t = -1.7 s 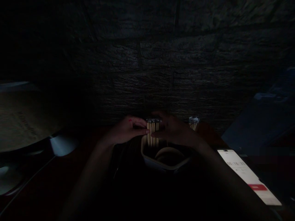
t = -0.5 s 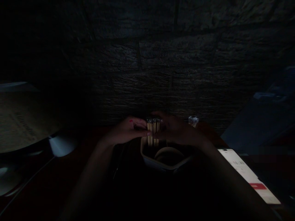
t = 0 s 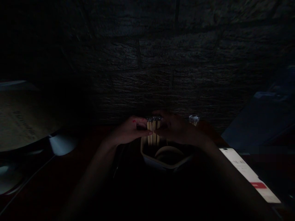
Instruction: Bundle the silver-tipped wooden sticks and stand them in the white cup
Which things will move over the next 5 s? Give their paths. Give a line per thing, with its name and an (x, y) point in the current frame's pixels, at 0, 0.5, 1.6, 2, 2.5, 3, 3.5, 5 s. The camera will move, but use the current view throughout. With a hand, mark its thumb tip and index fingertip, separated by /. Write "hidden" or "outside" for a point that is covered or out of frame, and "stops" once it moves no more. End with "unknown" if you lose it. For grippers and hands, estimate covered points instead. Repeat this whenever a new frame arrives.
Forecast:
right hand: (156, 132)/(151, 116) (156, 132)/(151, 117) (155, 132)/(151, 118) (155, 131)/(151, 117) (160, 131)/(155, 119) (159, 132)/(153, 123) (157, 133)/(154, 128) (157, 134)/(152, 126)

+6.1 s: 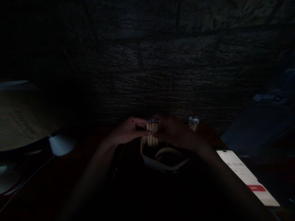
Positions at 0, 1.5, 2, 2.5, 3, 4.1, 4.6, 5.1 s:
left hand: (153, 134)/(156, 130) (151, 134)/(153, 131) (151, 134)/(152, 133) (150, 135)/(152, 133) (149, 135)/(150, 132) (151, 132)/(152, 132) (151, 134)/(152, 135) unknown
right hand: (155, 133)/(150, 124) (152, 133)/(150, 113) (152, 132)/(147, 124) (153, 132)/(149, 124) (153, 133)/(149, 120) (153, 131)/(151, 125) stops

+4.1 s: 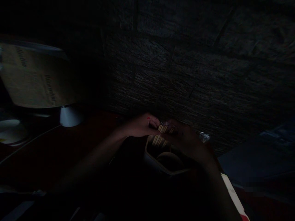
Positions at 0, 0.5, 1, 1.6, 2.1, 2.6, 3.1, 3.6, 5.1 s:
right hand: (163, 133)/(162, 128) (163, 134)/(162, 129) (163, 135)/(162, 128) (163, 135)/(162, 129) (165, 135)/(166, 123) (169, 139)/(166, 132) (168, 137)/(166, 138) (167, 137)/(164, 137) (169, 136)/(164, 135)

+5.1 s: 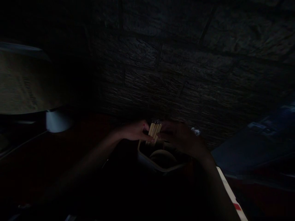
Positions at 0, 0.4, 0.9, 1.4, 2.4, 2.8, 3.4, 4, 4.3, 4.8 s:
left hand: (154, 142)/(152, 141) (154, 142)/(153, 141) (153, 144)/(156, 141) (154, 133)/(156, 132) (156, 131)/(155, 131) (154, 132)/(154, 130) (155, 132)/(157, 130) (156, 132)/(157, 129) (155, 132)/(156, 129) (152, 137)/(154, 129)
right hand: (160, 134)/(156, 132) (158, 135)/(155, 131) (158, 136)/(156, 130) (158, 133)/(155, 131) (159, 133)/(155, 129) (157, 134)/(153, 131) (158, 133)/(154, 131) (158, 132)/(153, 128) (157, 132)/(152, 124) (157, 136)/(155, 120)

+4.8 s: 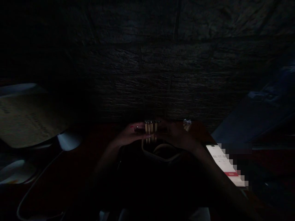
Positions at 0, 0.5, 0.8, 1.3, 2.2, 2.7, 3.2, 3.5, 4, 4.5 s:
bundle of silver-tipped wooden sticks: (151, 131) (152, 132) (151, 131) (150, 129) (151, 130) (148, 131) (154, 129) (156, 129) stops
single silver-tipped wooden stick: hidden hidden hidden hidden hidden (152, 123) (202, 112) (194, 121) (183, 132) (205, 120)
left hand: (151, 136)/(152, 128) (150, 129)/(151, 118) (149, 127)/(149, 115) (147, 126)/(149, 117) (149, 125)/(150, 120) (149, 126)/(151, 119) (151, 128)/(153, 121) (153, 128)/(155, 123) (158, 129)/(159, 125) (158, 129)/(159, 126)
right hand: (155, 134)/(151, 120) (152, 128)/(152, 110) (151, 128)/(149, 110) (149, 128)/(145, 115) (152, 128)/(148, 117) (157, 115)/(156, 102) (221, 95)/(225, 91) (196, 124)/(194, 122) (186, 130)/(189, 130) (221, 103)/(222, 103)

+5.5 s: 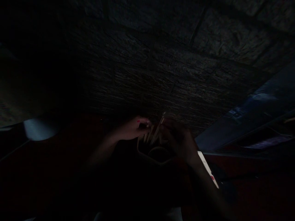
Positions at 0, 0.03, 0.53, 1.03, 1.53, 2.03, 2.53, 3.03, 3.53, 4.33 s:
left hand: (152, 130)/(155, 130) (152, 130)/(155, 129) (154, 132)/(156, 131) (153, 134)/(155, 130) (151, 134)/(153, 131) (150, 132)/(151, 133) (150, 131)/(152, 132) (148, 133)/(149, 130) (150, 131)/(149, 128) (150, 132)/(151, 131)
right hand: (165, 128)/(162, 123) (165, 130)/(163, 124) (166, 143)/(162, 139) (175, 134)/(175, 126) (175, 134)/(171, 124) (156, 129)/(152, 129) (157, 129)/(154, 132) (159, 128)/(155, 130) (158, 131)/(152, 131) (156, 130)/(153, 133)

